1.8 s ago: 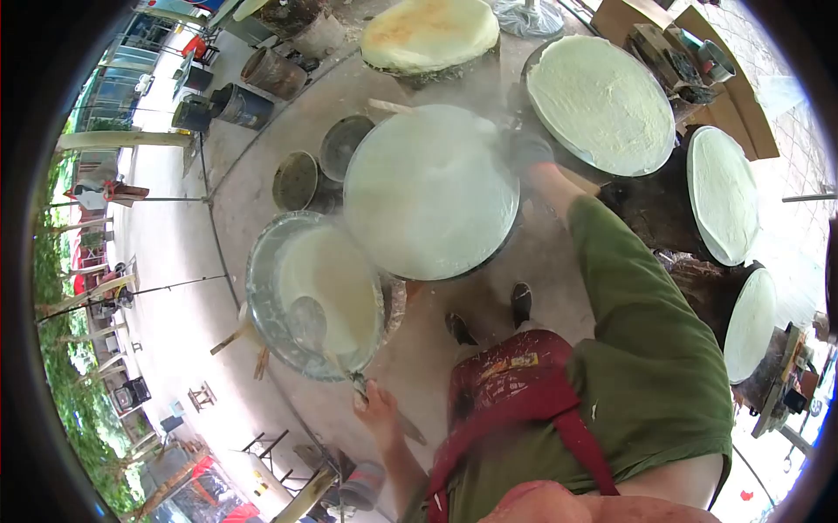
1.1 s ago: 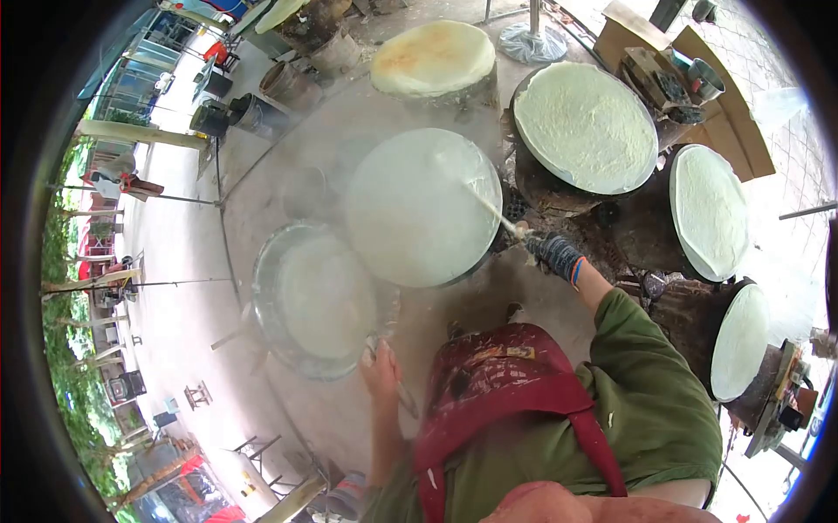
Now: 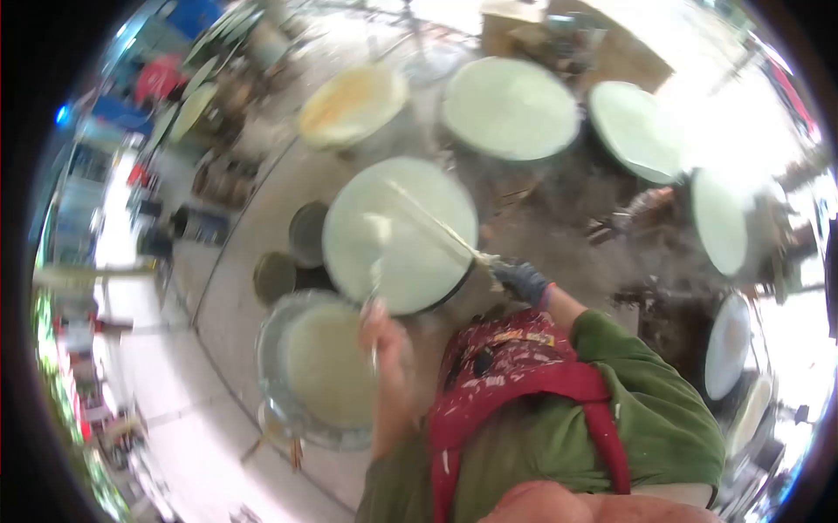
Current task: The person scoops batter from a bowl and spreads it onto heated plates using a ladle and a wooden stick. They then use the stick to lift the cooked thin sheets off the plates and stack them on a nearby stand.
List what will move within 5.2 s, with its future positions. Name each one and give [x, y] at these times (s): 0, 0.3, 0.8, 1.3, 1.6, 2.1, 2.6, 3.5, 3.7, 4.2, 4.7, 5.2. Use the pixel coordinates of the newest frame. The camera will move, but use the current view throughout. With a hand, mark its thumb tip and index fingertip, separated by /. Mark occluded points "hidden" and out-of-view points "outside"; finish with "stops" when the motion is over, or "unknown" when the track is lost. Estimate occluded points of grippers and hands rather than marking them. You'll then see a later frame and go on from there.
metal ladle: [377, 272] [420, 232] [580, 147] [545, 151] [466, 184] [396, 280] [423, 387] [343, 354] [372, 379] [398, 455] [303, 442] [600, 236]
long flat wooden stick: [465, 246] [535, 197] [688, 171] [681, 93] [629, 12] outside [334, 132] [435, 297] [438, 339] [477, 415] [529, 308] [674, 251]
thin pale cooked sheet: [638, 129] [638, 129] [636, 131] [635, 113] [615, 66] [434, 20] [346, 105] stops
left hand: [367, 315]/[371, 312] [406, 268]/[425, 264] [572, 174]/[596, 171] [548, 178]/[560, 174] [469, 208]/[483, 203] [417, 297]/[425, 285] [447, 388]/[448, 377] [350, 368]/[351, 372] [373, 382]/[375, 392] [394, 460]/[400, 461] [331, 454]/[345, 449] [582, 251]/[597, 261]
right hand: [488, 280]/[488, 281] [562, 250]/[559, 242] [682, 157]/[688, 168] [672, 104]/[675, 104] [625, 23]/[622, 9] outside [341, 117]/[337, 118] [485, 321]/[480, 306] [480, 368]/[474, 342] [522, 419]/[517, 408] [564, 350]/[559, 332] [674, 295]/[678, 286]

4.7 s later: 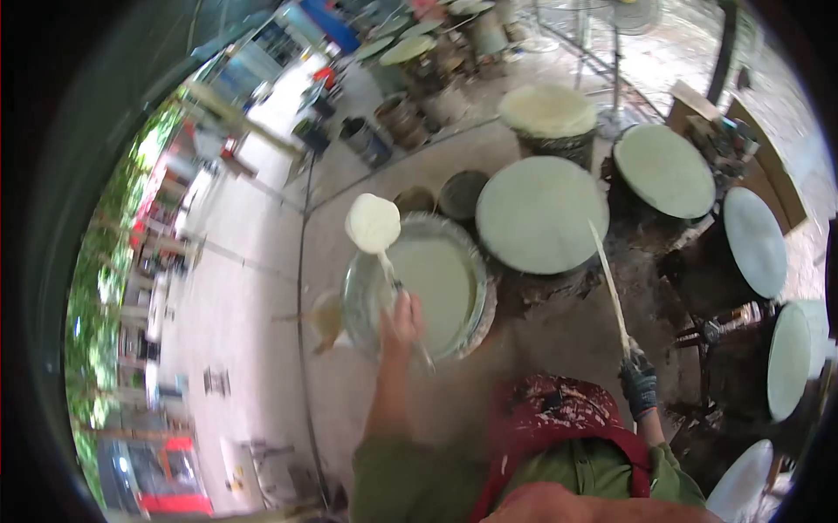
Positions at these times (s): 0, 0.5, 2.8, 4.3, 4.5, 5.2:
metal ladle: [389, 272] [694, 269] [747, 180] [740, 197] [738, 206] [720, 173]
long flat wooden stick: [617, 307] [744, 344] [781, 258] [778, 241] [768, 246] [731, 235]
left hand: [402, 297]/[415, 305] [676, 269]/[684, 282] [751, 199]/[750, 204] [739, 210]/[733, 209] [735, 219]/[730, 216] [719, 189]/[716, 193]
right hand: [625, 360]/[628, 345] [728, 382]/[734, 379] [777, 281]/[776, 278] [785, 268]/[782, 270] [781, 271]/[777, 275] [726, 247]/[724, 253]

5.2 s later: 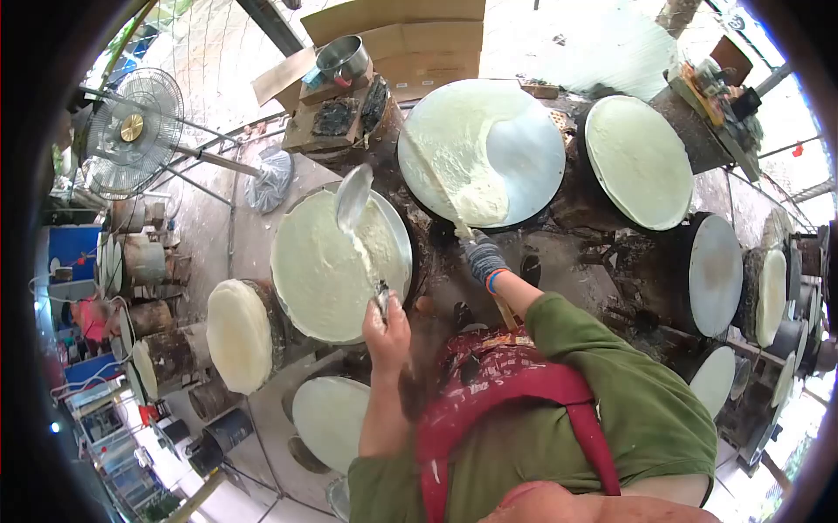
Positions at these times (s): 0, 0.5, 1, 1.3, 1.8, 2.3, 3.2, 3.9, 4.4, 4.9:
metal ladle: [368, 265] [390, 303] [463, 294] [473, 267] [489, 256] [499, 136] [509, 137] [763, 298] [759, 234] [737, 220]
long flat wooden stick: [454, 212] [515, 191] [541, 153] [546, 155] [563, 155] [572, 177] [529, 201] [743, 337] [723, 304] [731, 315]
left hand: [393, 301]/[396, 298] [417, 326]/[420, 323] [490, 311]/[493, 311] [498, 292]/[502, 293] [515, 282]/[519, 286] [508, 144]/[512, 156] [496, 153]/[514, 166] [760, 299]/[756, 307] [750, 262]/[745, 258] [729, 243]/[724, 244]
right hand: [467, 238]/[472, 236] [540, 231]/[543, 222] [571, 197]/[572, 194] [576, 185]/[577, 183] [573, 187]/[572, 183] [590, 193]/[584, 198] [547, 239]/[544, 231] [724, 359]/[727, 357] [710, 323]/[710, 323] [717, 329]/[716, 323]

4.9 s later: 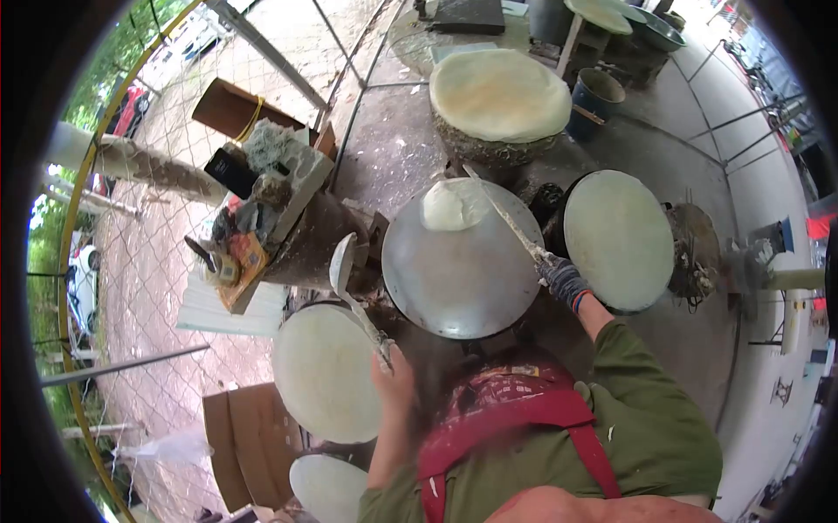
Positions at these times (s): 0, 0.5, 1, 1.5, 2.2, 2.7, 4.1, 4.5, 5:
metal ladle: [364, 318] [393, 334] [407, 355] [414, 378] [406, 332] [478, 371] [444, 438] [453, 422] [442, 458]
long flat wooden stick: [516, 230] [476, 246] [487, 252] [471, 225] [491, 222] [535, 291] [531, 275] [532, 259] [472, 237]
left hand: [395, 347]/[398, 351] [419, 357]/[423, 360] [436, 371]/[440, 376] [441, 393]/[445, 396] [425, 352]/[421, 361] [485, 408]/[478, 409] [476, 449]/[477, 448] [484, 435]/[485, 435] [475, 466]/[478, 468]
right hand: [530, 272]/[523, 265] [520, 264]/[518, 263] [524, 247]/[519, 245] [513, 230]/[510, 230] [529, 230]/[516, 224] [572, 295]/[557, 285] [550, 290]/[554, 285] [552, 273]/[552, 262] [516, 253]/[507, 233]

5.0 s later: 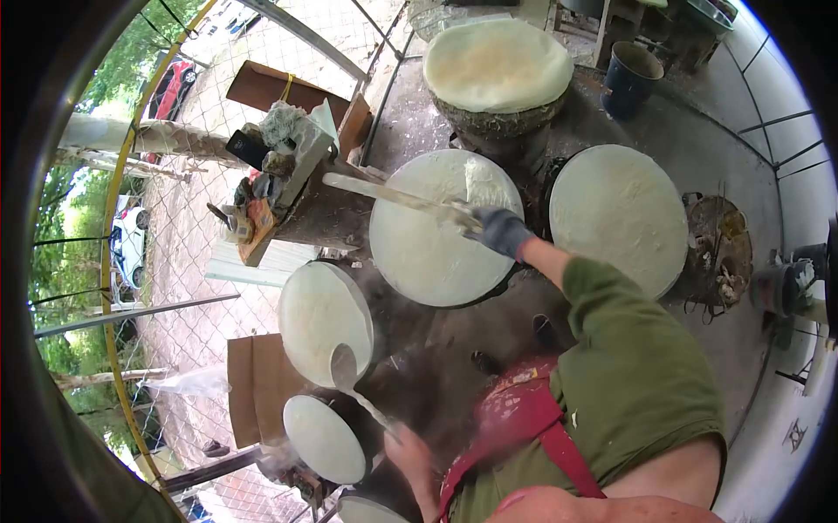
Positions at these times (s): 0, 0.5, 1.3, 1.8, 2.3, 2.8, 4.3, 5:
metal ladle: [373, 411] [385, 363] [429, 277] [392, 316] [304, 451] outside outside outside
long flat wooden stick: [426, 207] [505, 229] [486, 270] [524, 237] [398, 341] [336, 400] outside outside
thin lightly browned sheet: [369, 513] [369, 513] [369, 513] [369, 513] [369, 513] [369, 513] outside outside
left hand: [401, 426]/[407, 431] [410, 380]/[416, 383] [440, 275]/[445, 278] [394, 337]/[405, 336] [316, 467]/[323, 464] outside outside outside
right hand: [469, 224]/[466, 203] [530, 253]/[532, 262] [513, 290]/[513, 296] [531, 273]/[530, 270] [445, 370]/[434, 351] [339, 385]/[332, 382] outside outside

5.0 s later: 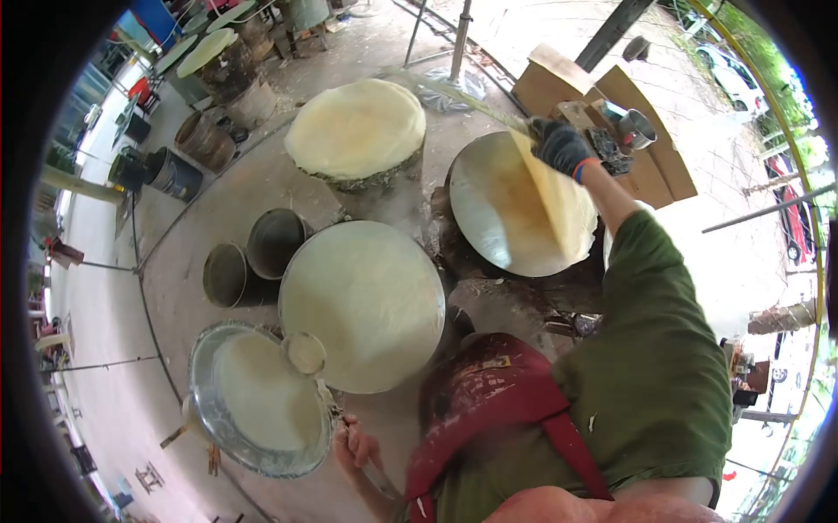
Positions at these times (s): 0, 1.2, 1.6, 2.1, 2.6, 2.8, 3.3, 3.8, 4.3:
metal ladle: [330, 403] [316, 447] [271, 436] [288, 407] [319, 505] outside [231, 515] [562, 475] [710, 415]
long flat wooden stick: [508, 120] [413, 108] [419, 183] [380, 412] [378, 493] [377, 520] [495, 464] [607, 484] [656, 451]
thin lightly browned sheet: [560, 199] [351, 131] [363, 133] stops
left hand: [336, 427]/[349, 419] [330, 466]/[336, 456] [285, 450]/[291, 451] [290, 419]/[291, 425] [314, 508]/[323, 513] outside outside/[266, 522] [550, 473]/[551, 486] [709, 415]/[701, 423]
right hand: [534, 145]/[529, 126] [406, 123]/[415, 114] [417, 234]/[418, 230] [404, 460]/[410, 441] [418, 519]/[419, 507] outside [488, 495]/[493, 485] [573, 513]/[583, 507] [635, 467]/[637, 466]

